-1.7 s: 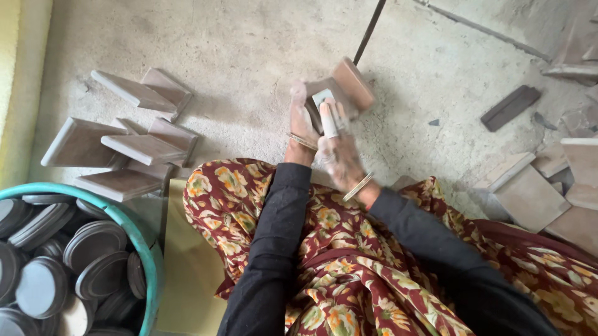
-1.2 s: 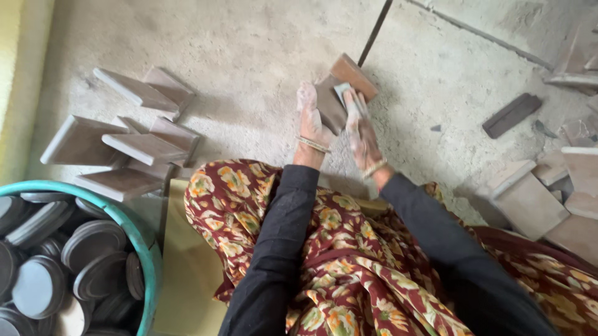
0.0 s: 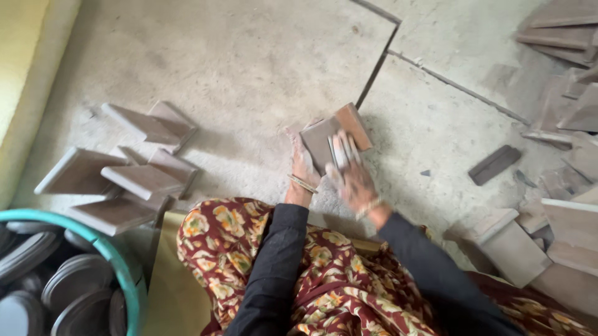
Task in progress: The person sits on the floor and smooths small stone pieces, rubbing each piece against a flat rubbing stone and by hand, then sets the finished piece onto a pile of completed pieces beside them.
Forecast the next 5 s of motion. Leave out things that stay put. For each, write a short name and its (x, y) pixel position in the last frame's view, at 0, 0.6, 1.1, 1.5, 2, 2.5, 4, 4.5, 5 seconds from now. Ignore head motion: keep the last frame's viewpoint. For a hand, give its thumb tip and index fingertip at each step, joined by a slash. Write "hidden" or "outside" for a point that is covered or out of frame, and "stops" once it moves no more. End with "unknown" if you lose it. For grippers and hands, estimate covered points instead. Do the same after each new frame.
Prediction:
brown T-shaped slab piece: (332, 138) (321, 131) (323, 135) (344, 126) (339, 128) (327, 131) (336, 128) (334, 130) (334, 133)
small grey sanding block: (340, 149) (294, 128) (323, 116) (345, 121) (331, 131) (320, 140) (337, 103) (340, 145) (333, 139)
left hand: (285, 131)/(320, 118) (276, 126)/(302, 122) (309, 120)/(317, 119) (326, 136)/(334, 131) (330, 136)/(340, 125) (297, 119)/(312, 107) (308, 123)/(317, 109) (309, 118)/(326, 112) (315, 120)/(324, 112)
right hand: (328, 162)/(336, 136) (294, 139)/(295, 113) (311, 127)/(306, 108) (332, 138)/(330, 108) (364, 143)/(353, 120) (308, 182)/(307, 147) (325, 114)/(332, 85) (334, 163)/(339, 131) (328, 131)/(328, 104)

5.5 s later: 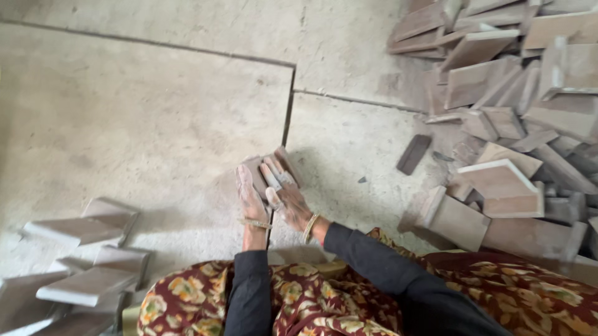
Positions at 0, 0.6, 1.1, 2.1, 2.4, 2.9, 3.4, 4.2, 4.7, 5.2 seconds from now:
brown T-shaped slab piece: (266, 173) (262, 176) (253, 182) (286, 162) (279, 167) (286, 166) (288, 167) (285, 164) (284, 164) (279, 178)
small grey sanding block: (272, 174) (249, 147) (244, 153) (291, 173) (284, 162) (315, 172) (312, 164) (316, 168) (318, 173) (303, 173)
left hand: (243, 169)/(255, 157) (226, 176)/(245, 158) (219, 179)/(236, 164) (266, 155)/(271, 152) (257, 157)/(265, 152) (278, 157)/(269, 149) (286, 162)/(273, 152) (286, 166)/(272, 152) (282, 164)/(267, 150) (273, 170)/(258, 165)
right hand: (269, 185)/(265, 162) (234, 178)/(227, 154) (239, 179)/(233, 156) (290, 186)/(289, 158) (278, 179)/(277, 151) (318, 177)/(322, 158) (308, 172)/(308, 154) (309, 177)/(320, 175) (314, 183)/(324, 166) (298, 178)/(308, 173)

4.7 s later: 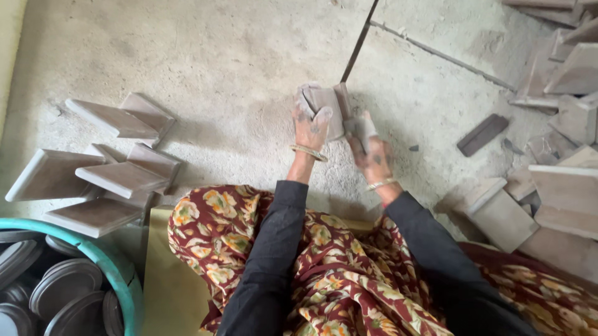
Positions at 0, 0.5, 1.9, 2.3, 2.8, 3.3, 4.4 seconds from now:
brown T-shaped slab piece: (330, 109) (320, 122) (306, 127) (309, 122) (279, 127) (280, 122) (309, 128)
small grey sanding block: (359, 128) (345, 124) (326, 85) (353, 163) (346, 155) (319, 149) (342, 107)
left hand: (327, 108)/(316, 89) (316, 112)/(301, 102) (304, 110)/(279, 113) (300, 107)/(276, 102) (275, 112)/(255, 108) (277, 107)/(256, 107) (308, 111)/(272, 107)
right hand: (352, 138)/(367, 122) (338, 128)/(350, 126) (332, 95)/(341, 81) (353, 155)/(356, 145) (346, 145)/(344, 144) (311, 127)/(323, 112) (337, 116)/(343, 108)

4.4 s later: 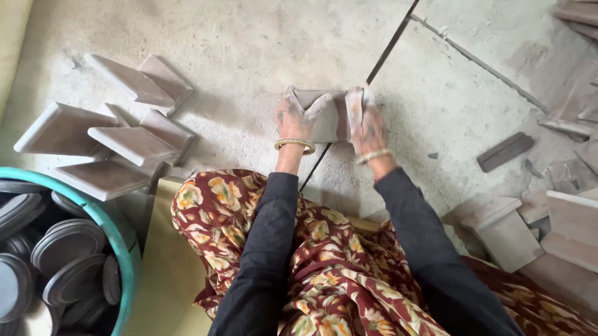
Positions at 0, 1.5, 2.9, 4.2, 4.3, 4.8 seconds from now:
brown T-shaped slab piece: (325, 118) (329, 114) (354, 110) (352, 112) (352, 112) (344, 108)
small grey sanding block: (363, 101) (360, 66) (377, 114) (373, 129) (371, 151) (328, 112)
left hand: (326, 101)/(290, 91) (328, 93)/(293, 82) (360, 118)/(351, 94) (349, 95)/(343, 90) (343, 89)/(339, 87) (299, 89)/(332, 80)
right hand: (355, 109)/(362, 102) (356, 69)/(368, 48) (372, 117)/(379, 111) (366, 136)/(363, 124) (367, 155)/(375, 142) (316, 136)/(326, 101)

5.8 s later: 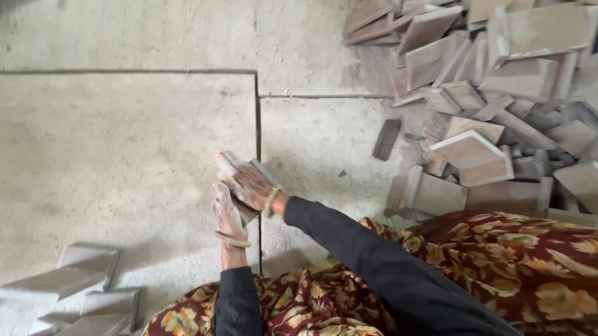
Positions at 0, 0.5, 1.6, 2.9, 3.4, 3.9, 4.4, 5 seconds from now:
brown T-shaped slab piece: (249, 194) (252, 181) (274, 171) (280, 181) (284, 178) (271, 182) (282, 182) (265, 196)
small grey sanding block: (231, 168) (221, 195) (256, 189) (269, 167) (260, 189) (271, 166) (299, 169) (310, 180)
left hand: (218, 187)/(227, 179) (257, 200)/(253, 189) (283, 201)/(284, 198) (285, 201)/(282, 189) (284, 200)/(282, 193) (272, 197)/(270, 186) (285, 196)/(271, 185) (290, 196)/(282, 182)
right hand: (226, 187)/(222, 167) (231, 210)/(232, 203) (253, 203)/(236, 183) (270, 176)/(253, 164) (265, 200)/(245, 181) (270, 178)/(251, 167) (292, 145)/(283, 165) (273, 166)/(262, 142)

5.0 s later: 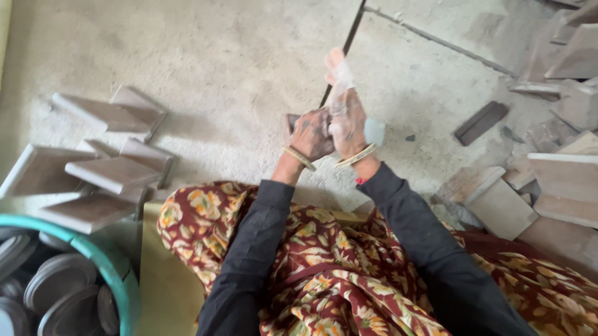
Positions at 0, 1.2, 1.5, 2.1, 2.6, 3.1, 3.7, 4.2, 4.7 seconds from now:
brown T-shaped slab piece: (313, 126) (316, 131) (353, 125) (350, 125) (353, 120) (350, 125) (352, 136) (354, 128) (344, 108)
small grey sanding block: (371, 130) (383, 120) (385, 118) (394, 111) (400, 105) (395, 122) (393, 135) (418, 128) (416, 118)
left hand: (337, 137)/(336, 119) (320, 140)/(321, 125) (341, 144)/(340, 120) (348, 159)/(323, 103) (341, 145)/(329, 100) (334, 143)/(333, 108) (343, 151)/(337, 105) (338, 150)/(325, 108) (332, 120)/(320, 104)
right hand: (342, 97)/(340, 66) (316, 129)/(322, 107) (399, 107)/(372, 105) (381, 116)/(391, 105) (378, 109)/(391, 95) (363, 116)/(371, 118) (358, 137)/(369, 136) (382, 126)/(394, 122) (430, 106)/(400, 111)

